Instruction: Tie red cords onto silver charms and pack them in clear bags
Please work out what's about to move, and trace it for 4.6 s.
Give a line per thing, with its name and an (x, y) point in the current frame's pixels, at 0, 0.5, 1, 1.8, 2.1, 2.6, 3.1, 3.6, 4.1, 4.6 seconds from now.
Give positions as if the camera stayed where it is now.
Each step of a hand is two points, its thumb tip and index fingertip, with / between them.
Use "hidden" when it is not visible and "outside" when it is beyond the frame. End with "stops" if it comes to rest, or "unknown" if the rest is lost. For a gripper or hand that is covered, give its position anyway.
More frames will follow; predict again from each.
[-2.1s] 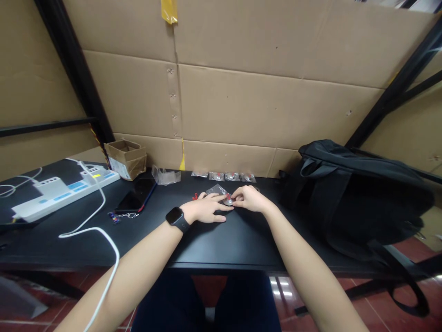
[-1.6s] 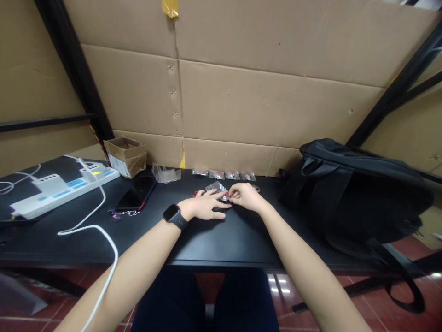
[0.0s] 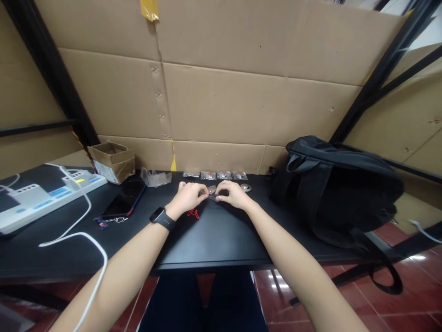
clear plastic bag: (212, 191) (211, 192) (209, 196) (220, 181) (255, 176) (244, 174) stops
round silver charm: (212, 190) (214, 192) (213, 196) (226, 182) (258, 176) (247, 176) hidden hidden hidden hidden
round silver charm: (246, 187) (246, 187) (246, 187) (246, 187) (246, 187) (246, 187) (243, 186) (243, 183) (218, 182) (209, 181)
short red cord: hidden hidden hidden hidden hidden hidden hidden hidden (200, 186) (209, 182)
left hand: (207, 195)/(208, 197) (201, 193)/(207, 182) (210, 204)/(211, 198) (208, 193)/(210, 184) (204, 190)/(206, 182) (195, 188)/(196, 183) (187, 192)/(192, 190) (188, 191)/(190, 193) (199, 187)/(201, 188) (213, 186)/(213, 185)
right hand: (216, 200)/(216, 196) (220, 194)/(218, 188) (220, 201)/(214, 196) (228, 187)/(227, 182) (258, 181)/(257, 178) (250, 177)/(251, 173) (246, 188)/(244, 183) (243, 186)/(242, 179) (220, 189)/(219, 177) (212, 191)/(213, 178)

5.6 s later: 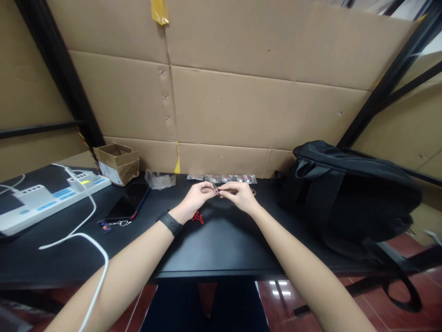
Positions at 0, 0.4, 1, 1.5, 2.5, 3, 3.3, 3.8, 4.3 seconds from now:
round silver charm: (218, 192) (220, 192) (220, 191) (217, 187) (215, 189) (217, 187) (215, 186) (222, 200) (225, 200)
short red cord: (217, 191) (219, 192) (220, 191) (217, 186) (216, 188) (218, 184) (217, 185) (224, 198) (227, 197)
left hand: (220, 192)/(216, 190) (222, 197)/(220, 189) (221, 193)/(220, 187) (219, 190)/(216, 184) (219, 191)/(217, 188) (218, 189)/(215, 183) (218, 191)/(212, 181) (209, 189)/(210, 188) (193, 200)/(193, 198)
right hand: (220, 193)/(218, 190) (221, 194)/(220, 195) (222, 193)/(222, 194) (219, 195)/(219, 183) (218, 195)/(220, 188) (219, 192)/(221, 185) (218, 192)/(218, 189) (225, 195)/(225, 197) (243, 194)/(238, 186)

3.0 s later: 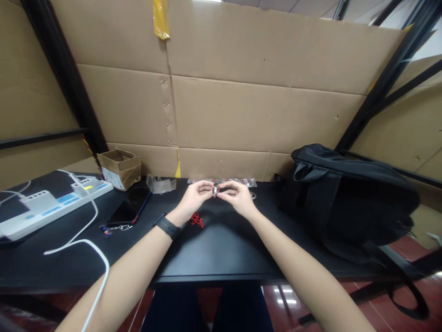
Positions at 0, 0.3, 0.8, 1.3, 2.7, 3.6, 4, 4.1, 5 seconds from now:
round silver charm: (215, 191) (214, 190) (221, 204) stops
round silver charm: (253, 196) (253, 196) (253, 196) hidden (216, 190) stops
short red cord: (218, 188) (216, 189) (224, 202) (226, 201) hidden hidden hidden hidden hidden
short red cord: hidden hidden hidden (190, 201) (213, 189) stops
left hand: (217, 193)/(214, 187) (217, 195)/(212, 185) (208, 192)/(210, 192) (193, 204)/(193, 202) (217, 191)/(218, 191) (218, 193)/(215, 192) (217, 193)/(213, 192) (217, 194)/(213, 192) (217, 193)/(212, 185)
right hand: (218, 196)/(220, 189) (218, 196)/(218, 192) (225, 199)/(224, 201) (242, 197)/(238, 190) (216, 198)/(217, 183) (216, 198)/(219, 183) (216, 199)/(218, 184) (216, 199)/(218, 184) (219, 193)/(216, 192)

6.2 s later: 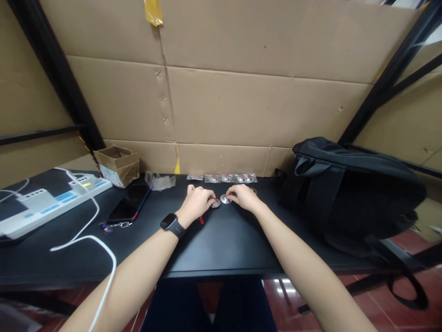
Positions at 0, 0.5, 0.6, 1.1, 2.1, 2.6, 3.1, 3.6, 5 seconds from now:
round silver charm: (225, 199) (226, 191) (227, 187) (227, 182) (217, 188) (221, 187) (240, 179) (241, 178) (228, 197)
round silver charm: (215, 203) (214, 196) (215, 194) (213, 180) (215, 188) (221, 188) (243, 180) (244, 179) (228, 198)
clear plastic bag: hidden hidden hidden hidden hidden (163, 181) (199, 167) (220, 197) (217, 197)
short red cord: (214, 200) (212, 193) (214, 191) (211, 180) hidden hidden hidden hidden hidden
left hand: (214, 200)/(215, 201) (213, 192)/(213, 193) (213, 190)/(213, 191) (210, 181)/(210, 181) (213, 188)/(215, 187) (184, 192)/(179, 193) (190, 176)/(197, 168) (217, 200)/(223, 195) (217, 217)/(230, 213)
right hand: (228, 197)/(227, 198) (231, 189)/(231, 191) (231, 186)/(230, 188) (232, 182)/(231, 185) (215, 196)/(214, 182) (219, 194)/(219, 182) (233, 183)/(234, 173) (235, 184)/(235, 173) (225, 204)/(229, 198)

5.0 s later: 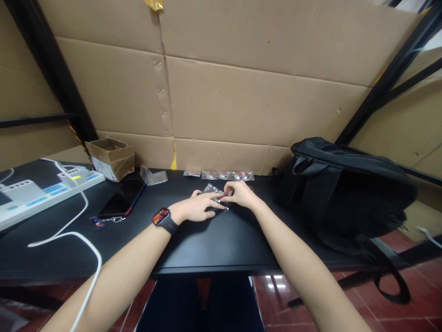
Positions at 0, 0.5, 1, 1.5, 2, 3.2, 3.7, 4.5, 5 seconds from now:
round silver charm: (225, 194) (213, 192) (212, 192) (213, 192) (217, 191) (216, 186) (215, 182) hidden hidden
round silver charm: (225, 195) (211, 194) (210, 193) (211, 191) (211, 192) (212, 186) (209, 183) hidden hidden
clear plastic bag: (214, 194) (214, 195) (214, 198) (214, 192) (215, 191) (214, 186) (212, 182) (206, 174) (209, 175)
left hand: (213, 214)/(226, 210) (206, 213)/(219, 208) (202, 200)/(214, 195) (208, 196)/(206, 196) (204, 195)/(208, 188) (209, 188)/(211, 185) (202, 189)/(203, 178) (184, 190)/(175, 183) (182, 190)/(175, 179)
right hand: (221, 201)/(225, 196) (221, 197)/(223, 189) (225, 196)/(220, 189) (220, 195)/(220, 195) (220, 193)/(219, 184) (218, 191)/(218, 193) (216, 186)/(217, 185) (207, 175)/(210, 169) (250, 186)/(249, 180)

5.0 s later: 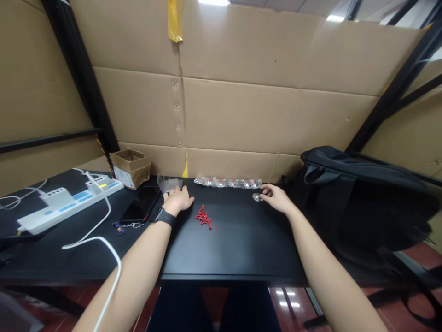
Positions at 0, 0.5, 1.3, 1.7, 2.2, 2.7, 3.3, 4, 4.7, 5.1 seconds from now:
clear plastic bag: (172, 185) (189, 189) (220, 194) (222, 195) (222, 195) hidden hidden hidden hidden hidden
round silver charm: (257, 196) (258, 196) (253, 199) (243, 201) (238, 197) (234, 198) (232, 200) (230, 198) (227, 197) (228, 201)
short red cord: hidden hidden hidden (203, 211) (219, 200) (228, 202) (229, 200) stops
left hand: (194, 197)/(186, 187) (197, 199)/(192, 199) (211, 197)/(221, 194) (205, 208)/(201, 209) (221, 200)/(222, 197) (227, 201)/(225, 200) (229, 202)/(228, 200) (228, 199)/(229, 199) stops
right hand: (260, 194)/(259, 188) (258, 200)/(256, 190) (253, 204)/(251, 197) (244, 206)/(242, 197) (239, 206)/(237, 191) (238, 208)/(235, 193) (234, 209)/(233, 195) (232, 207)/(231, 191) (231, 204)/(232, 199) (233, 200)/(233, 202)

